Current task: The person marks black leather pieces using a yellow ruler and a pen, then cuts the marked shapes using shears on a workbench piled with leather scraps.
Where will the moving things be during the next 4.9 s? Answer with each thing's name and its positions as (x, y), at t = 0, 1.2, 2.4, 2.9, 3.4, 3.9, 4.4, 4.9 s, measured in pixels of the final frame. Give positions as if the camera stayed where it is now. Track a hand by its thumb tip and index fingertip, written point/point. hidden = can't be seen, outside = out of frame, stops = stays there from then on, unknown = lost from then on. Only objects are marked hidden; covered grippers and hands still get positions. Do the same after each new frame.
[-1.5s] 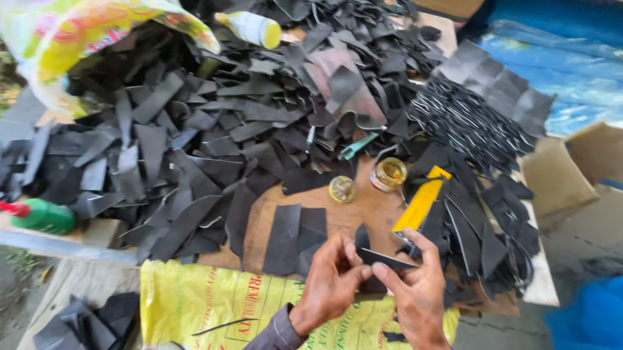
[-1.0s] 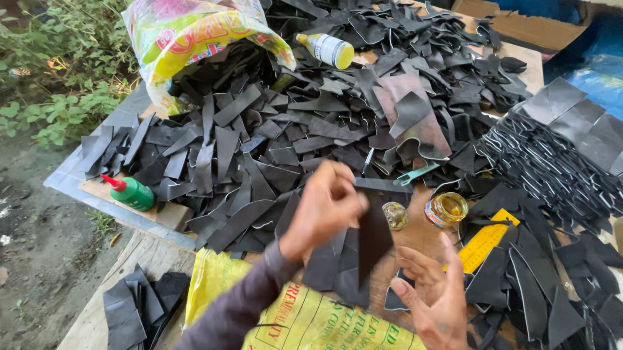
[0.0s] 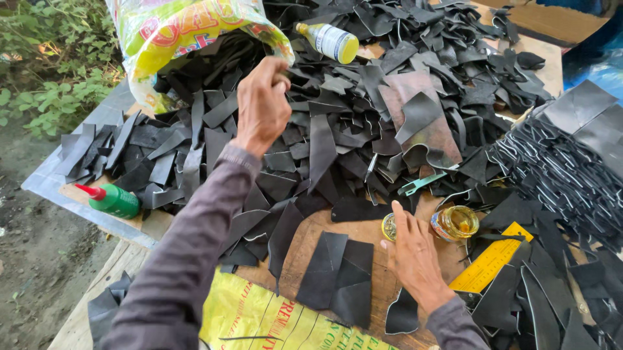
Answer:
glass glue jar: (454, 224) (475, 251) (487, 299) (533, 299) (432, 170) (461, 226) (453, 227) (453, 227)
yellow jar lid: (390, 227) (493, 237) (509, 290) (558, 289) (439, 161) (466, 225) (461, 223) (461, 223)
black leather strip with pointed tail: (283, 236) (283, 236) (283, 236) (283, 236) (283, 236) (283, 236) (283, 236) (312, 249)
left hand: (280, 81)/(285, 67) (469, 275)/(460, 232) (488, 348)/(490, 286) outside/(540, 298) (449, 197)/(433, 167) (464, 249)/(460, 207) (323, 277)/(325, 271) (293, 265)/(281, 245)
right hand: (386, 242)/(398, 200) (489, 231)/(507, 195) (519, 317)/(529, 286) (520, 291)/(536, 267) (523, 295)/(549, 272) (445, 316)/(466, 294) outside/(460, 339) (384, 347)/(394, 325)

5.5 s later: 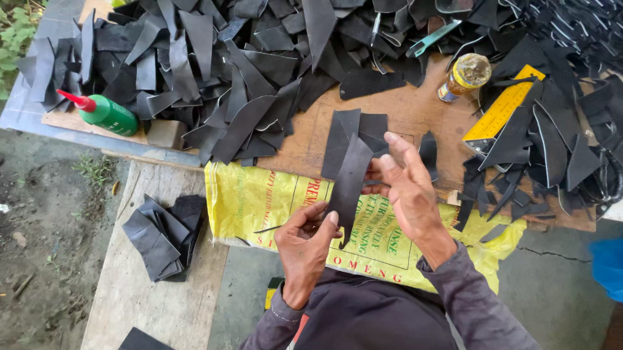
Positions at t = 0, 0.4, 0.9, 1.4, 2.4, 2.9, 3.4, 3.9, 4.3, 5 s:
black leather strip with pointed tail: (349, 185) (353, 187) (357, 188) (353, 190) (349, 207) (361, 189) (314, 152) (311, 150) (340, 149) (427, 157)
small pointed black leather scrap: (428, 156) (428, 156) (428, 156) (428, 156) (428, 156) (428, 156) (428, 156) (428, 156) (423, 167) (539, 137)
left hand: (334, 215)/(327, 202) (341, 222)/(346, 209) (346, 226)/(351, 215) (342, 226)/(346, 215) (316, 183)/(305, 164) (326, 217)/(318, 189) (309, 189)/(301, 174) (309, 176)/(302, 164) (338, 178)/(328, 167) (430, 179)/(422, 164)
right hand: (381, 168)/(386, 137) (368, 173)/(382, 135) (369, 176)/(382, 135) (369, 177)/(379, 137) (360, 246)/(363, 202) (391, 175)/(407, 138) (372, 149)/(379, 125) (370, 154)/(374, 124) (413, 178)/(451, 139) (471, 149)/(481, 118)

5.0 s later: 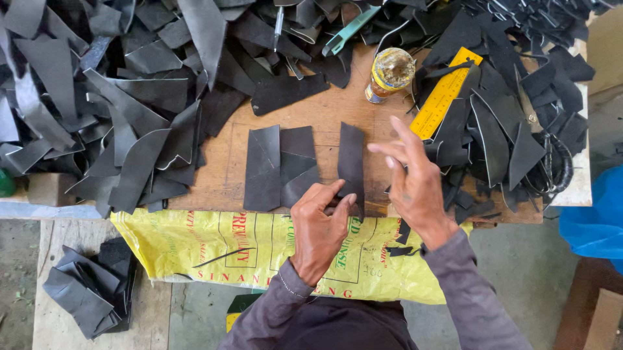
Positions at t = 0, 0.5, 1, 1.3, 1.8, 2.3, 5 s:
black leather strip with pointed tail: (351, 163) (357, 155) (362, 153) (365, 152) (358, 157) (355, 160) hidden
left hand: (351, 197)/(342, 180) (360, 188)/(351, 173) (353, 183)/(354, 175) (355, 175)/(353, 169) (345, 188)/(341, 181) (304, 209)/(295, 201) (297, 183)/(305, 172)
right hand: (391, 156)/(397, 122) (387, 148)/(384, 105) (392, 147)/(389, 103) (392, 147)/(387, 105) (384, 153)/(382, 107) (365, 187)/(365, 114) (518, 3)/outside

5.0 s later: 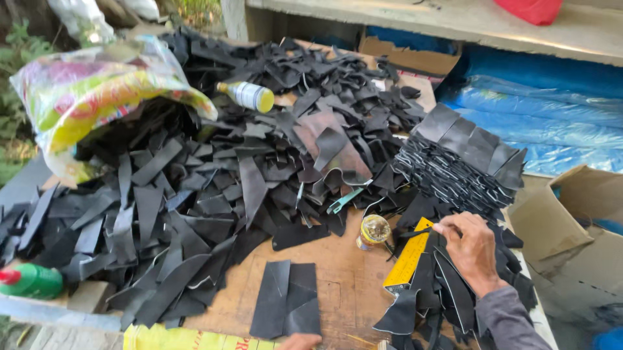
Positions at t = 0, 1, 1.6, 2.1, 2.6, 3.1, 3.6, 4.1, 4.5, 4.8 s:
reddish-brown rectangular sheet: (333, 148) (333, 179) (363, 170) (345, 193) stops
curved black leather scrap: (329, 146) (332, 182) (356, 162) (344, 187) stops
curled black leather scrap: (336, 180) (336, 180) (336, 180) (336, 180) (336, 180) (360, 177) (359, 197) (358, 174) stops
bunch of black leather scraps: (336, 83) (336, 83) (336, 83) (336, 83) (336, 83) (336, 83) (336, 83) (336, 83) (336, 83) (313, 56)
left hand: (309, 349)/(316, 339) (288, 150)/(285, 142) (293, 140)/(290, 136) (318, 153)/(315, 146) (324, 153)/(322, 148) (324, 154)/(324, 149) (325, 148)/(325, 142) (301, 125)/(299, 121) (314, 119)/(292, 126) (321, 109)/(308, 129)
right hand: (443, 226)/(444, 222) (339, 177)/(363, 150) (368, 151)/(373, 133) (360, 194)/(361, 178) (359, 234)/(345, 206) (372, 196)/(369, 186) (375, 188)/(373, 192) (363, 153)/(371, 150) (364, 112)/(388, 113) (365, 108)/(390, 111)

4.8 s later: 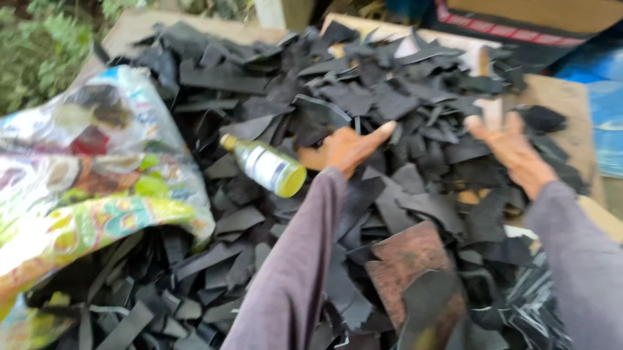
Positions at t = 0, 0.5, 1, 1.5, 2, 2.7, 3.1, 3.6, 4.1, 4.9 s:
bunch of black leather scraps: (414, 117) (385, 113) (397, 98) (419, 53) (374, 145) (351, 141) stops
triangular black leather scrap: hidden hidden hidden hidden hidden hidden hidden (309, 129) (287, 160) (312, 175)
elongated black leather piece: hidden hidden hidden hidden hidden hidden hidden hidden (390, 154) (411, 173)
left hand: (388, 132)/(360, 156) (397, 148)/(353, 140) (391, 135)/(352, 116) (398, 93)/(384, 72) (330, 167)/(321, 168) (289, 205)/(297, 193) (318, 151)/(311, 140) (307, 139)/(301, 122) (283, 160)/(274, 136) (413, 182)/(399, 154)
right hand: (474, 126)/(516, 117) (424, 136)/(450, 114) (418, 134)/(445, 95) (439, 71)/outside (452, 194)/(425, 183) (423, 172)/(408, 155) (436, 169)/(441, 159) (433, 159)/(451, 138) (396, 172)/(408, 150) (420, 138)/(421, 132)

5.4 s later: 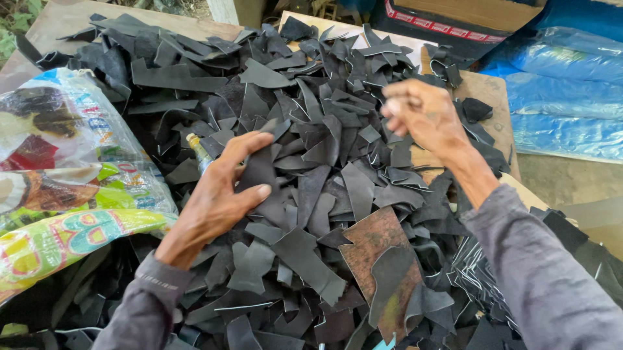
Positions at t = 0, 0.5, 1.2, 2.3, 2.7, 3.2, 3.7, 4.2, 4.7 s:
elongated black leather piece: (261, 185) (235, 232) (291, 229) (336, 276) (338, 290) (326, 297) (264, 272) (285, 250) (286, 247)
pointed black leather strip: hidden (342, 147) (353, 188) (365, 260) (368, 267) (353, 278) (287, 245) (308, 227) (306, 215)
angular black leather scrap: hidden hidden hidden hidden hidden hidden (385, 159) (364, 147) (403, 177)
left hand: (270, 194)/(275, 141) (243, 244)/(237, 182) (295, 229)/(297, 178) (339, 290)/(336, 227) (341, 302)/(341, 240) (334, 302)/(327, 248) (279, 265)/(261, 225) (296, 239)/(281, 200) (289, 247)/(285, 196)
right hand: (387, 112)/(379, 99) (348, 138)/(362, 127) (354, 205)/(347, 181) (367, 286)/(356, 216) (370, 294)/(360, 221) (353, 301)/(341, 232) (375, 161)/(376, 149) (371, 147)/(378, 128) (411, 167)/(418, 155)

